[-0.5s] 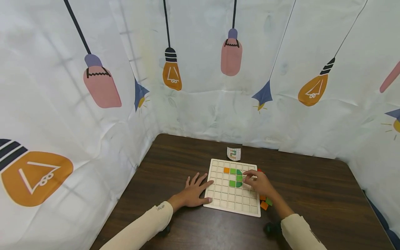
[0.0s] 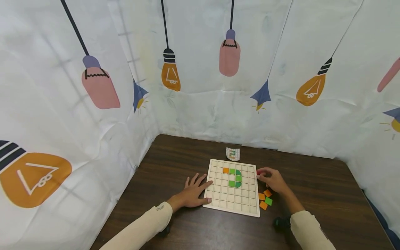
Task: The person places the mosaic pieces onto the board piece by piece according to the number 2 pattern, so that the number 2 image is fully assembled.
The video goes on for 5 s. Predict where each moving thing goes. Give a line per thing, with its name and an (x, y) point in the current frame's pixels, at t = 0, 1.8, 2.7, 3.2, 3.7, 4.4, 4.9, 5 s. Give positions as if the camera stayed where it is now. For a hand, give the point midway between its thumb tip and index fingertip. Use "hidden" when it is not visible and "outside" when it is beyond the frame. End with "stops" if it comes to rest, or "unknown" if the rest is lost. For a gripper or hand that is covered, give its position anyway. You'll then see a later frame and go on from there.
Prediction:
red quarter-circle tile: (259, 172) (259, 173) (261, 174) (262, 175) (254, 176) (244, 178) (236, 180) (234, 180)
right hand: (253, 176) (255, 176) (255, 177) (253, 178) (247, 179) (237, 182) (230, 183) (229, 183)

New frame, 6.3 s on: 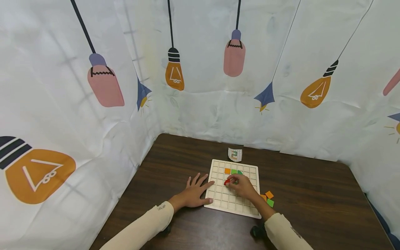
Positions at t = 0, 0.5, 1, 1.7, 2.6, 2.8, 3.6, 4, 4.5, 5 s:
right hand: (221, 184) (221, 185) (221, 186) (221, 186) (251, 192) (257, 196) (265, 205) stops

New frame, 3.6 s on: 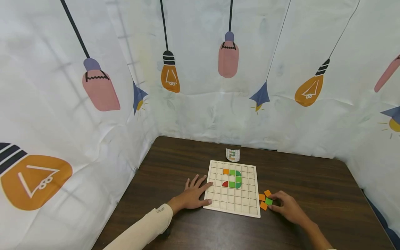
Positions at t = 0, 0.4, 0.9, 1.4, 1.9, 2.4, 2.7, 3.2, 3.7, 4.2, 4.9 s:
green square tile: (269, 201) (269, 200) (269, 201) (270, 200) (270, 194) (255, 191) (246, 190) (236, 188) (230, 190) (226, 191) (225, 190)
right hand: (264, 204) (263, 203) (263, 203) (263, 203) (262, 196) (250, 194) (241, 193) (232, 191) (224, 193) (220, 193) (220, 193)

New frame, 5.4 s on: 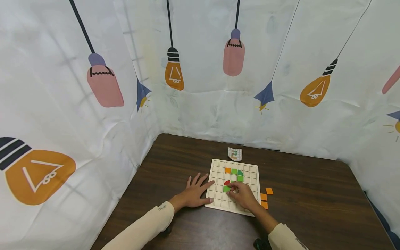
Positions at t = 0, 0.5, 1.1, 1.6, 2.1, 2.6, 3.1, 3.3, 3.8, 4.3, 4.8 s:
right hand: (221, 192) (221, 192) (221, 192) (234, 192) (259, 191) (266, 193) (264, 193) (264, 193) (265, 194) (267, 191) (268, 191)

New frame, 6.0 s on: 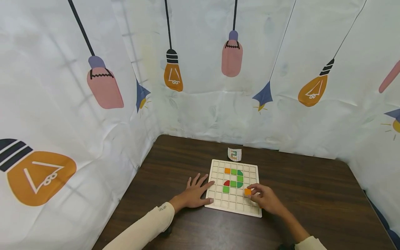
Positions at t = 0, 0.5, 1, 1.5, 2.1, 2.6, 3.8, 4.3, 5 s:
orange square tile: (248, 192) (239, 193) (231, 196) (227, 196) stops
right hand: (243, 196) (233, 198) (226, 199) (221, 199) (220, 198) (220, 200) (227, 197) (250, 196) (258, 197)

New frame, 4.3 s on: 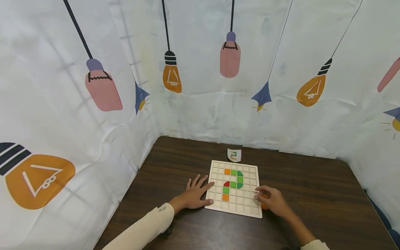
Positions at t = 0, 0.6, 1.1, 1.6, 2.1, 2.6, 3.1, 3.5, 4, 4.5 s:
orange square tile: (264, 197) (264, 197) (264, 195) (264, 195) (264, 195) (264, 193) (265, 193) (264, 191) (254, 190) (246, 192)
right hand: (250, 196) (258, 197) (259, 198) (258, 197) (259, 198) (259, 196) (259, 196) (257, 194) (247, 194) (239, 195)

